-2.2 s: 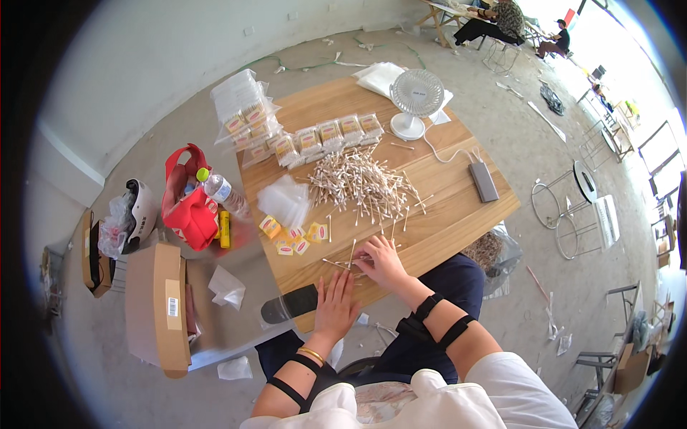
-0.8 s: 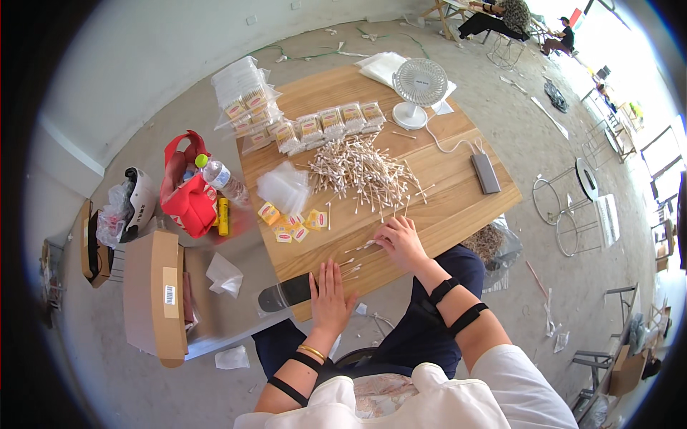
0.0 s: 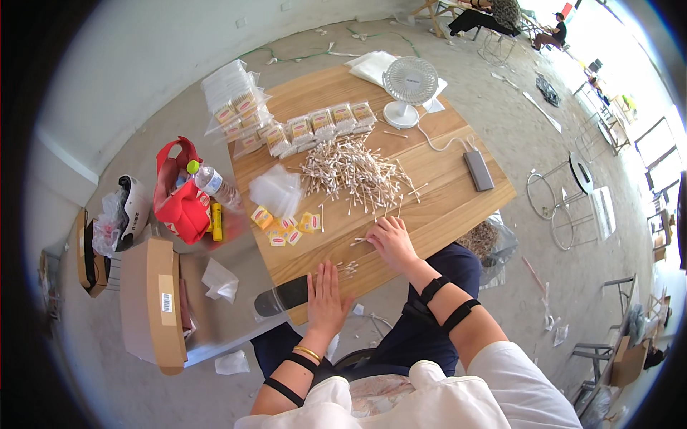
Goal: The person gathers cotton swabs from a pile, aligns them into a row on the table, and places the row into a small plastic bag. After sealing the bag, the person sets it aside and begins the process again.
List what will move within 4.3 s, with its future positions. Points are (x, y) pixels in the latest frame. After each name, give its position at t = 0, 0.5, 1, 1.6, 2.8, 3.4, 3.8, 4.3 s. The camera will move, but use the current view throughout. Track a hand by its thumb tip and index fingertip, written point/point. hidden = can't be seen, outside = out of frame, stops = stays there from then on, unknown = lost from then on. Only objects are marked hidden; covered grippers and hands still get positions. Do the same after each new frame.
small batch of cotton swabs: (345, 268) (346, 263) (342, 259) (331, 262) (342, 263) (334, 258) (340, 262) (344, 262)
left hand: (354, 298)/(332, 266) (354, 287)/(331, 255) (348, 280)/(328, 251) (351, 287)/(333, 255) (349, 285)/(341, 256) (340, 273)/(309, 239) (350, 280)/(331, 246) (349, 279)/(335, 251)
right hand: (369, 240)/(369, 239) (378, 243)/(383, 232) (364, 236)/(366, 234) (331, 254)/(328, 245) (367, 225)/(372, 220) (348, 250)/(347, 243) (349, 239)/(344, 235) (358, 243)/(358, 240)

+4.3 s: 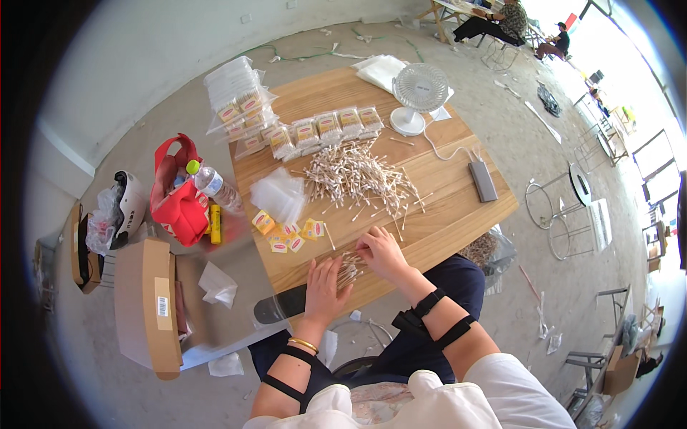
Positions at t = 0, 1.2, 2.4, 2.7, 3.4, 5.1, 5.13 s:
small batch of cotton swabs: (346, 269) (348, 274) (340, 277) (340, 275) (331, 258) (327, 251) (327, 251)
left hand: (350, 286)/(338, 258) (348, 290)/(342, 267) (348, 291)/(328, 260) (350, 292)/(330, 260) (337, 272)/(323, 244) (350, 277)/(323, 247) (351, 279)/(324, 249)
right hand: (360, 250)/(360, 247) (362, 253)/(362, 248) (352, 255)/(344, 250) (349, 264)/(339, 253) (363, 255)/(360, 245) stops

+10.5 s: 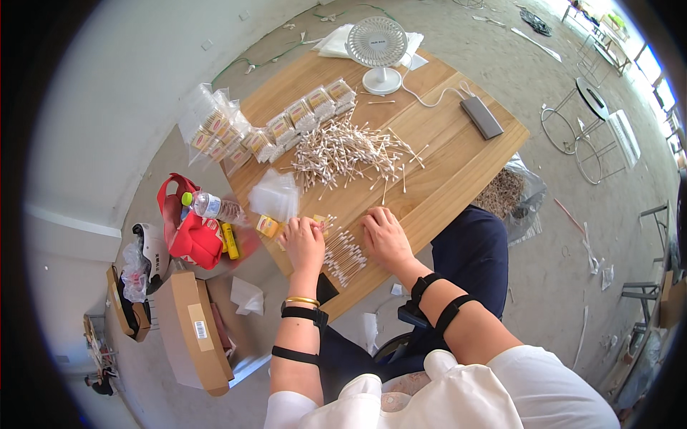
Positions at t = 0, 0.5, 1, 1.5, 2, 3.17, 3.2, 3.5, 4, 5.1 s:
loose bunch of yellow labels: (307, 227) (306, 227) (294, 226) (292, 232) stops
left hand: (313, 230)/(311, 226) (316, 240)/(318, 228) (328, 240)/(310, 221) (359, 263)/(331, 236) unknown
right hand: (364, 230)/(363, 223) (363, 231)/(363, 223) (365, 231)/(364, 223) (365, 232)/(362, 222) (366, 230)/(363, 223) (367, 229)/(364, 223) (368, 229)/(364, 223) (369, 230)/(363, 223) (363, 243)/(353, 237) (363, 254)/(352, 250)

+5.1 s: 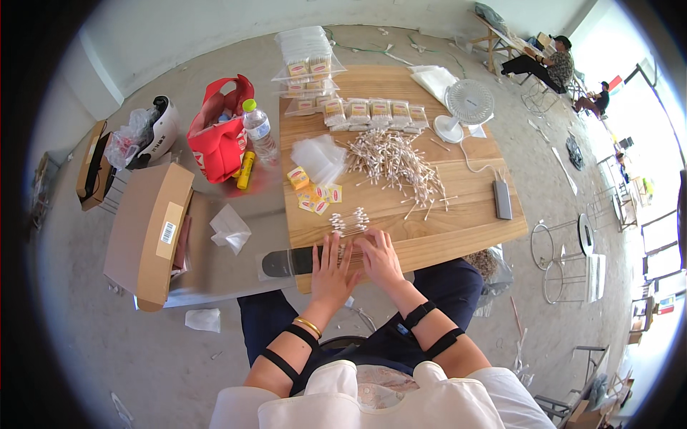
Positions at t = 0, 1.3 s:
right hand: (364, 251)/(357, 242) (347, 269)/(355, 240)

